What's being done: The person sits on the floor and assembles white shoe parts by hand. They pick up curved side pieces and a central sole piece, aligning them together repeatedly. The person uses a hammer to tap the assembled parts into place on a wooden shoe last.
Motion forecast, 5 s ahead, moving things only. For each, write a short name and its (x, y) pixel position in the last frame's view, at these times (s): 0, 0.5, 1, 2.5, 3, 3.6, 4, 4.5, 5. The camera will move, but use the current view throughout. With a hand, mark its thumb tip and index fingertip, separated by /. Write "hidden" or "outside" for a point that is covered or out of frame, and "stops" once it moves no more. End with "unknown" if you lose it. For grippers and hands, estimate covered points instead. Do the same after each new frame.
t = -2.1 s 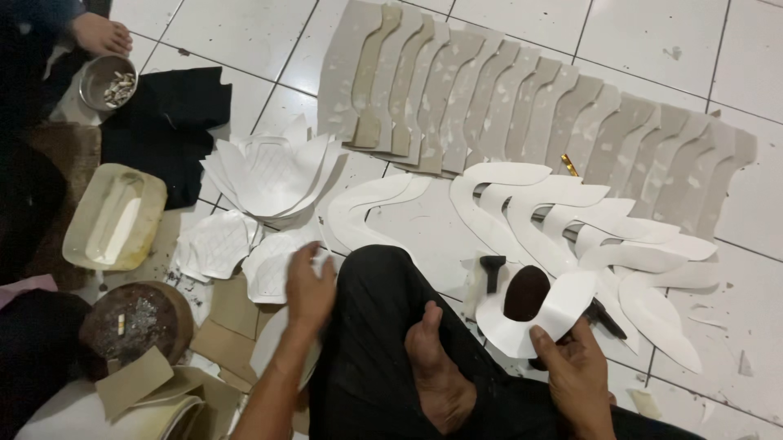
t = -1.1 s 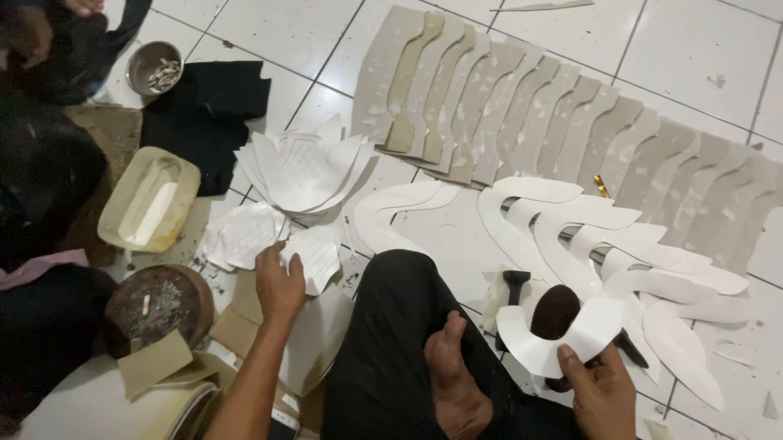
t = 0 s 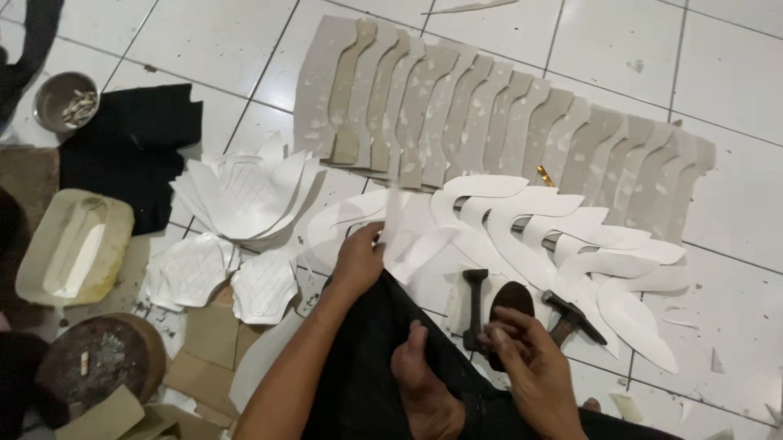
white U-shaped shoe piece: (401, 259) (412, 263) (418, 257) (400, 268) stops
white U-shaped shoe piece: hidden hidden hidden (532, 341) (521, 344) (562, 379) (557, 382) (592, 424) outside
white quilted shoe panel: (264, 286) (264, 286) (264, 286) (264, 286) (264, 286) (264, 286) (264, 286) (273, 281) (273, 269)
left hand: (380, 245)/(388, 226) (390, 230)/(391, 215) (429, 215)/(427, 203) (483, 305)/(476, 285) (496, 320)/(490, 289) (394, 283)/(395, 274) (273, 305)/(235, 308) (268, 309)/(245, 297) (253, 281)/(244, 279)
right hand: (496, 334)/(495, 313) (567, 368)/(567, 357) (548, 359)/(545, 349) (555, 353)/(544, 326) (551, 357)/(539, 329) (579, 372)/(589, 338) (577, 373)/(583, 344) (617, 413)/(605, 392) outside

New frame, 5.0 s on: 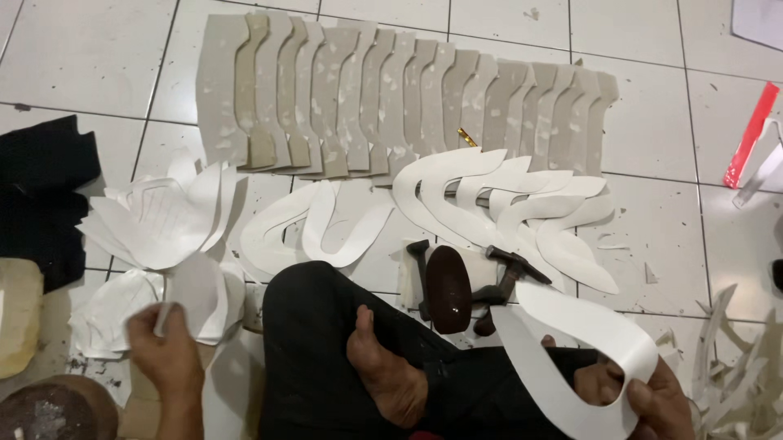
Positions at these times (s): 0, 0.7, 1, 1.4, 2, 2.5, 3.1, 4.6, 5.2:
white U-shaped shoe piece: (630, 391) (628, 388) (629, 391) (617, 392) (621, 388) (624, 390) (621, 376) (450, 326) (450, 328)
white quilted shoe panel: (193, 291) (450, 276) (454, 272) (456, 273) (457, 268) stops
left hand: (176, 308)/(166, 308) (454, 254)/(446, 243) (433, 254)/(409, 229) (436, 260)/(432, 228) (435, 263)/(424, 263) (424, 257)/(421, 253) (496, 361)/(512, 369) (431, 320)/(430, 304) (429, 319)/(432, 302)
right hand: (636, 386)/(609, 372) (626, 374)/(607, 365) (629, 380)/(606, 367) (612, 377)/(597, 359) (623, 375)/(607, 355) (626, 377)/(610, 356) (629, 368)/(640, 351) (471, 321)/(469, 306) (472, 325)/(473, 307)

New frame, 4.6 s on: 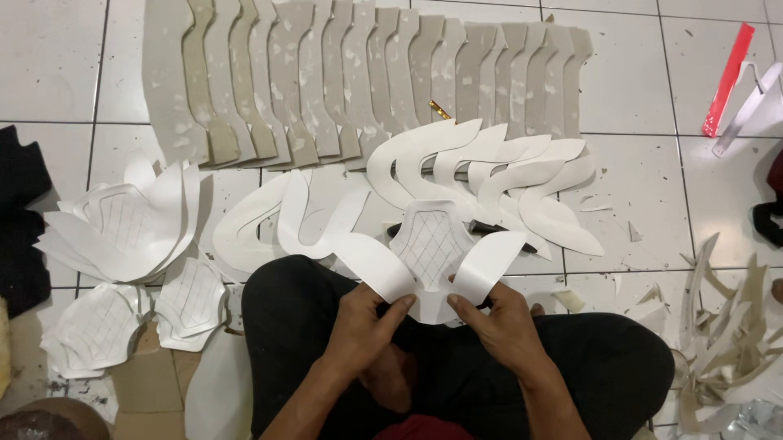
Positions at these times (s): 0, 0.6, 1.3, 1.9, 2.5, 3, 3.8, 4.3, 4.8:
white U-shaped shoe piece: (431, 306) (431, 307) (429, 305) (431, 305) (436, 301) (448, 298) (453, 295) stops
left hand: (411, 301)/(409, 285) (408, 300)/(410, 283) (407, 299)/(408, 284) (414, 299)/(402, 280) (416, 288)/(420, 273) (440, 303)/(439, 288) (437, 302)/(438, 287) (440, 301)/(452, 273) (436, 303)/(452, 275)
right hand: (452, 298)/(450, 282) (454, 301)/(454, 283) (454, 298)/(455, 289) (450, 296)/(455, 290) (451, 295)/(453, 287) (467, 284)/(474, 279) (460, 280)/(469, 275) (468, 263)/(478, 262) (473, 258)/(500, 287)

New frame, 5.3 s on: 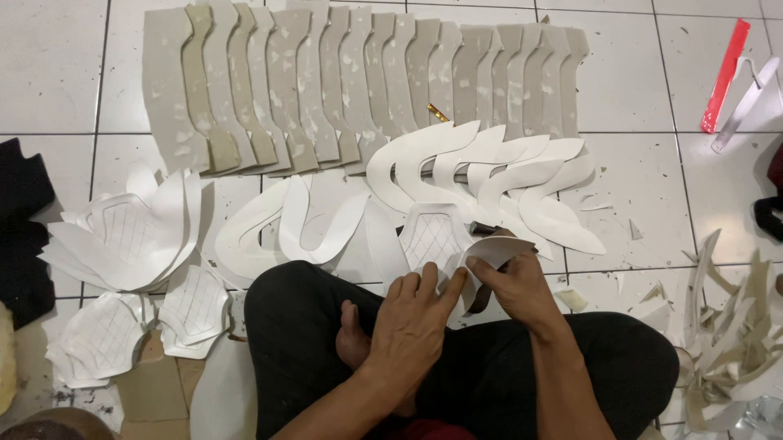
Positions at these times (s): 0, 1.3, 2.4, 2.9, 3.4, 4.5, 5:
white U-shaped shoe piece: (458, 298) (448, 298) (427, 281) (424, 284) (422, 284) (418, 289) (416, 292)
left hand: (439, 310)/(462, 268) (424, 299)/(439, 265) (407, 272)/(403, 257) (405, 267)/(402, 253) (406, 277)/(403, 262) (407, 259)/(399, 253) (403, 252)/(395, 253)
right hand: (469, 258)/(478, 267) (470, 237)/(471, 243) (442, 307)/(428, 279) (436, 307)/(428, 279) (451, 312)/(428, 276) (422, 312)/(419, 268) (421, 311)/(419, 269)

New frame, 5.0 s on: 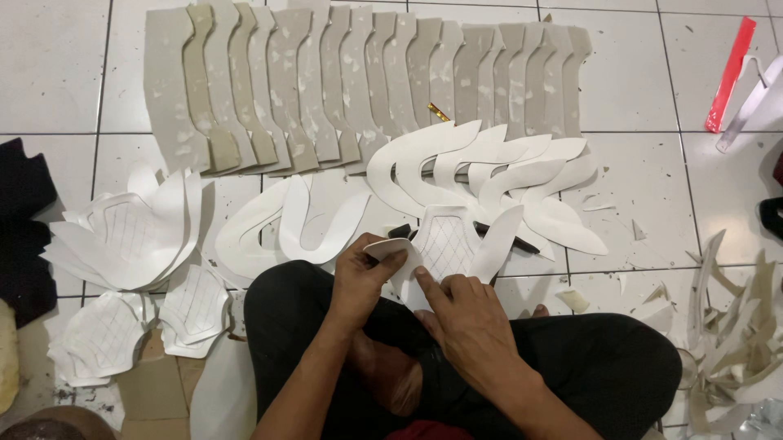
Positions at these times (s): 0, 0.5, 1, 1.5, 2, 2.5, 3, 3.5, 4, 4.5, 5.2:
white U-shaped shoe piece: (416, 293) (416, 293) (417, 280) (426, 302) (437, 328) (433, 343) (440, 333) (439, 331) (440, 331) (436, 314) (435, 315)
white quilted shoe panel: (447, 244) (447, 244) (447, 241) (426, 242) (440, 267) (440, 280) (442, 272) (442, 272) (442, 270) (434, 255) (432, 251)
left hand: (403, 253)/(395, 255) (406, 250)/(401, 237) (410, 258)/(407, 241) (402, 260)/(388, 238) (400, 278)/(399, 263) (401, 275)/(400, 270) (411, 278)/(404, 272) (410, 279)/(402, 275) (408, 282)/(403, 274) (406, 276)/(397, 266) (416, 293)/(406, 271)
right hand: (421, 313)/(419, 271) (419, 313)/(420, 270) (407, 301)/(409, 247) (491, 263)/(495, 249) (487, 280)/(478, 260) (478, 279)/(473, 271) (478, 265)/(476, 260) (479, 261)/(473, 254) (480, 258)/(473, 250) (472, 269)/(472, 251) (454, 281)/(468, 251)

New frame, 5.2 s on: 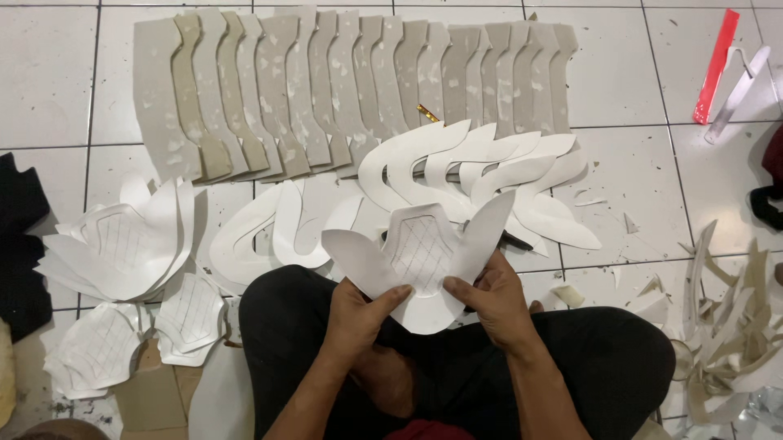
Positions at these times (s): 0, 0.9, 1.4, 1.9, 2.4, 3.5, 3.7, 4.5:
white U-shaped shoe piece: (426, 314) (414, 311) (405, 321) (410, 321) (418, 310) (441, 287) (425, 295) (434, 302)
white quilted shoe panel: (420, 251) (404, 247) (396, 254) (401, 258) (408, 246) (436, 237) (445, 243) (433, 256)
hammer: (508, 242) (493, 248) (523, 248) (489, 261) (468, 272) (452, 294) (444, 289) (540, 254)
left hand: (406, 293)/(396, 272) (387, 274)/(383, 266) (375, 277)/(370, 272) (378, 284)/(378, 277) (385, 275)/(382, 284) (391, 263)/(393, 267) (399, 271)/(399, 266) (411, 265)/(411, 260)
right hand: (442, 280)/(456, 249) (484, 260)/(504, 258) (506, 266)/(528, 260) (478, 288)/(484, 264) (463, 299)/(463, 286) (448, 319)/(449, 300) (441, 309)/(444, 283) (527, 251)/(522, 255)

